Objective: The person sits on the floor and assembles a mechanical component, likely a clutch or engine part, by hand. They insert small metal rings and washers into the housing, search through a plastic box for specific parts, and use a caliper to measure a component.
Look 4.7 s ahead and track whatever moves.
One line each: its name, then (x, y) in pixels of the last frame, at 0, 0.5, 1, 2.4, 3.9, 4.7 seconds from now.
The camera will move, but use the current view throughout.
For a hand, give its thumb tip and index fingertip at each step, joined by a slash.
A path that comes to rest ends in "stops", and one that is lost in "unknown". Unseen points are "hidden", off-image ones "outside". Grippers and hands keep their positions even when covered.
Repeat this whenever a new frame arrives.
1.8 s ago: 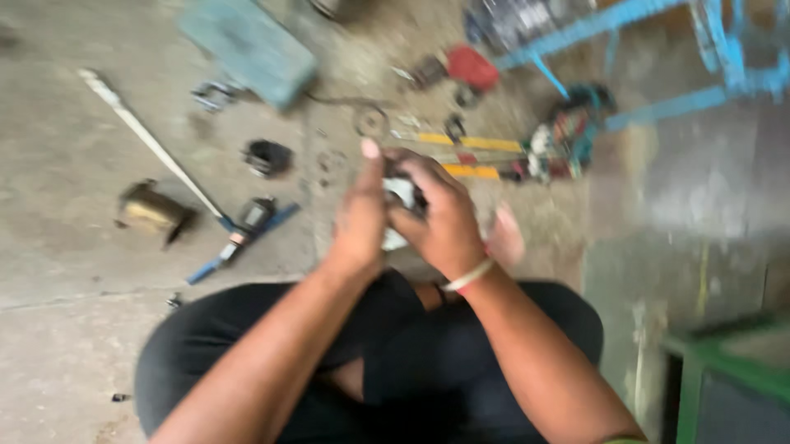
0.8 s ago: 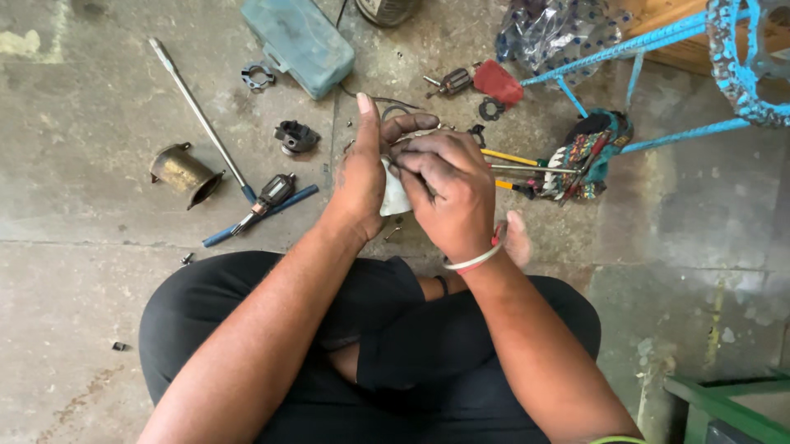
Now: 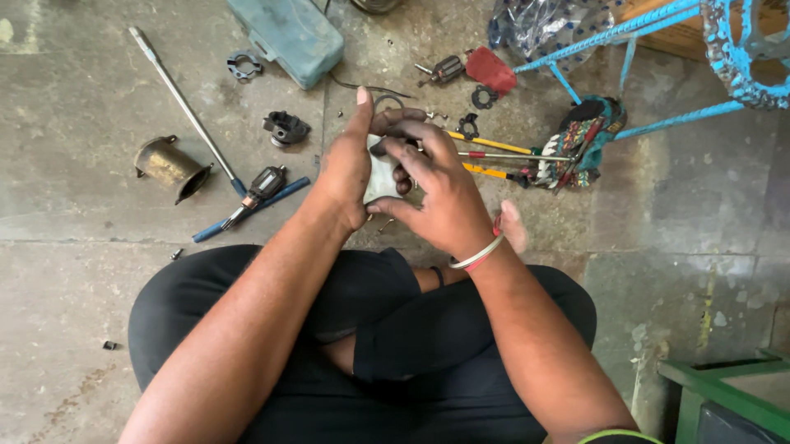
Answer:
small white plastic parts packet: (381, 170) (387, 164) (387, 158) (408, 171) (401, 145) (378, 128)
left hand: (362, 87)/(424, 114) (351, 84)/(415, 116) (351, 72)/(398, 114) (396, 93)/(408, 149) (370, 77)/(397, 116) (318, 55)/(368, 83)
right hand: (373, 211)/(383, 144) (369, 208)/(381, 183) (388, 192)/(405, 172) (398, 158)/(401, 127) (418, 150)/(426, 137) (440, 122)/(424, 132)

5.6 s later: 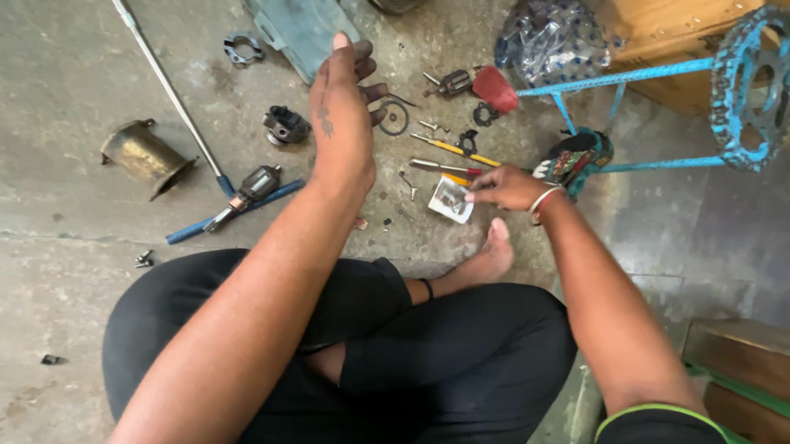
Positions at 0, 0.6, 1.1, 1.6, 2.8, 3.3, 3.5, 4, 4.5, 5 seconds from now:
round metal motor end housing: (286, 126) (286, 126) (286, 126) (286, 126) (286, 126) (286, 126) (286, 126) (286, 126) (286, 126) (403, 94)
left hand: (338, 40)/(368, 44) (323, 35)/(352, 40) outside outside (601, 416)/(638, 357) (611, 345)/(618, 294) (593, 353)/(594, 305) (547, 243)/(515, 210) (554, 338)/(564, 322) (377, 57)/(373, 43)
right hand: (464, 195)/(466, 195) (549, 316)/(559, 320) (523, 372)/(539, 369) (614, 210)/(626, 182) (536, 105)/(508, 99) unknown

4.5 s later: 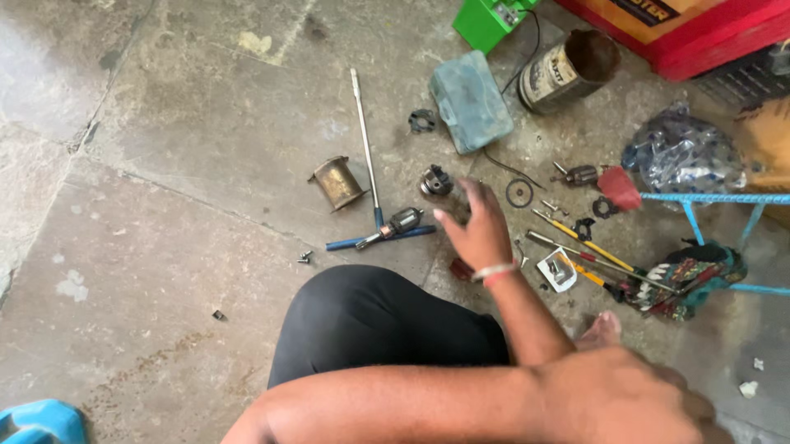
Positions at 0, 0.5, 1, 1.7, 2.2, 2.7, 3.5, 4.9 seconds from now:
round metal motor end housing: (436, 183) (545, 174) (571, 227) (387, 77) (420, 82) (589, 206) (576, 247) (557, 261)
left hand: outside/(680, 433) (531, 142)/(524, 132) (542, 175)/(555, 205) (333, 74)/(383, 68) (370, 69)/(430, 71) (544, 142)/(623, 178) (560, 197)/(570, 260) (557, 183)/(554, 264)
right hand: (439, 215)/(460, 178) (515, 193)/(541, 154) (534, 243)/(591, 202) (504, 247)/(509, 239) (482, 261)/(494, 252) (609, 215)/(609, 202) (586, 243)/(600, 232) (621, 268)/(591, 248)

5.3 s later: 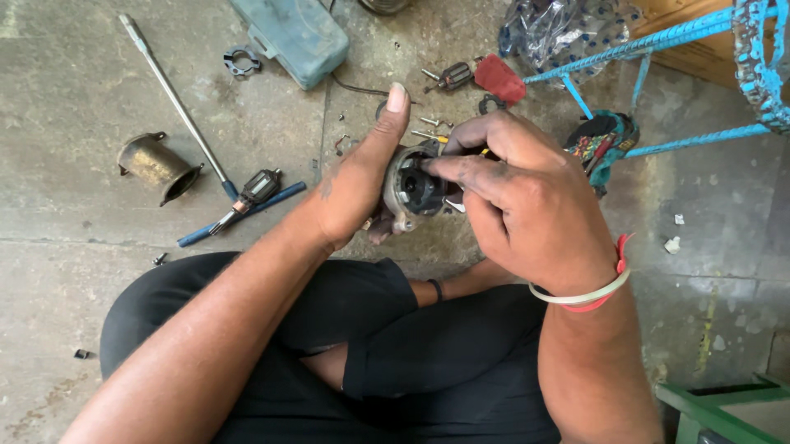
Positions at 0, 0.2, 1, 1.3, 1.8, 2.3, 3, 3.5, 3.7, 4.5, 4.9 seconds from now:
round metal motor end housing: (415, 186) (416, 187) (419, 192) (411, 199) (400, 201) (200, 47) (245, 54) (382, 107) (408, 140) (409, 154) (406, 156)
left hand: (391, 93)/(415, 195) (393, 93)/(420, 192) (408, 110)/(414, 204) (393, 114)/(431, 191) (379, 102)/(420, 170) (136, 15)/(227, 57) (187, 12)/(249, 42) (329, 48)/(407, 83) (372, 77)/(438, 116) (372, 102)/(434, 129) (367, 102)/(420, 132)
right hand: (471, 179)/(434, 163) (466, 182)/(436, 165) (438, 179)/(448, 161) (422, 226)/(434, 209) (410, 217)/(429, 199) (395, 200)/(404, 190) (408, 223)/(404, 210) (479, 105)/(475, 89) (492, 118)/(491, 104) (437, 156)/(427, 135) (445, 165)/(428, 140)

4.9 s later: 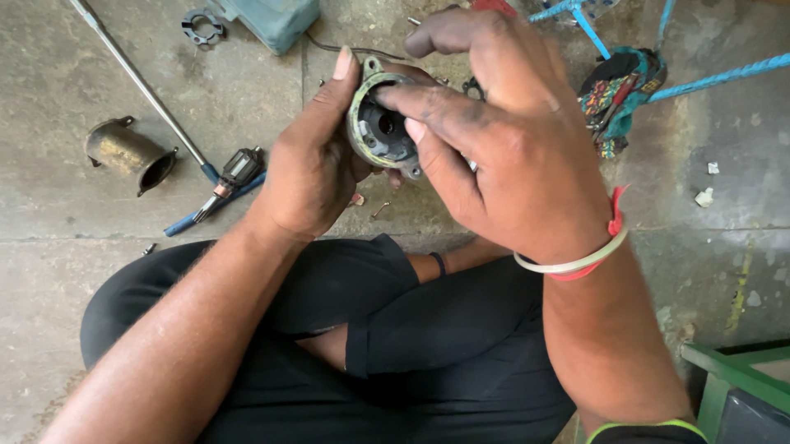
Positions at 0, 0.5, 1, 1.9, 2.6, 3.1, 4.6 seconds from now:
round metal motor end housing: (386, 122) (386, 122) (399, 122) (391, 126) (405, 137) (400, 157) (374, 178)
left hand: (334, 62)/(400, 92) (336, 56)/(403, 90) (342, 58)/(421, 85) (344, 64)/(413, 92) (359, 68)/(423, 104) (373, 91)/(431, 121) (315, 93)/(419, 137)
right hand: (424, 129)/(400, 101) (435, 112)/(417, 93) (449, 120)/(431, 101) (418, 124)/(416, 99) (431, 118)/(436, 104) (410, 183)/(420, 161) (409, 214)/(426, 121)

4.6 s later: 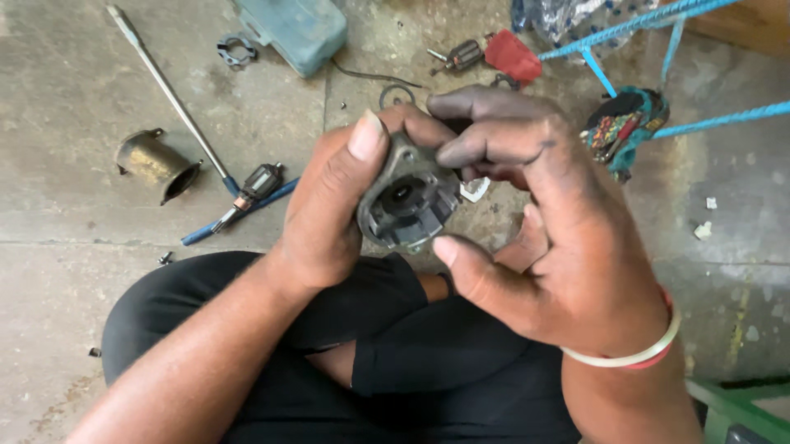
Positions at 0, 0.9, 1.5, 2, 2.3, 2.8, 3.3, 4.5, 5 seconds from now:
round metal motor end housing: (406, 200) (431, 218) (430, 243) (433, 192) (441, 184) (352, 95) (174, 15) (219, 6) (213, 26)
blue plastic parts box: (293, 30) (293, 30) (293, 30) (293, 30) (293, 30) (293, 30) (293, 30) (439, 237) (379, 197)
left hand: (363, 121)/(446, 163) (404, 154)/(467, 191) (398, 153)/(479, 219) (386, 118)/(456, 163) (415, 117)/(432, 180) (301, 32)/(366, 74) (90, 10)/outside outside (140, 3)/(213, 2)
right hand: (437, 235)/(461, 151) (431, 247)/(444, 161) (476, 276)/(487, 229) (427, 247)/(433, 215) (435, 221)/(441, 198) (471, 138)/(471, 126) (412, 147)/(414, 134) (495, 260)/(453, 204) (429, 219)/(412, 155)

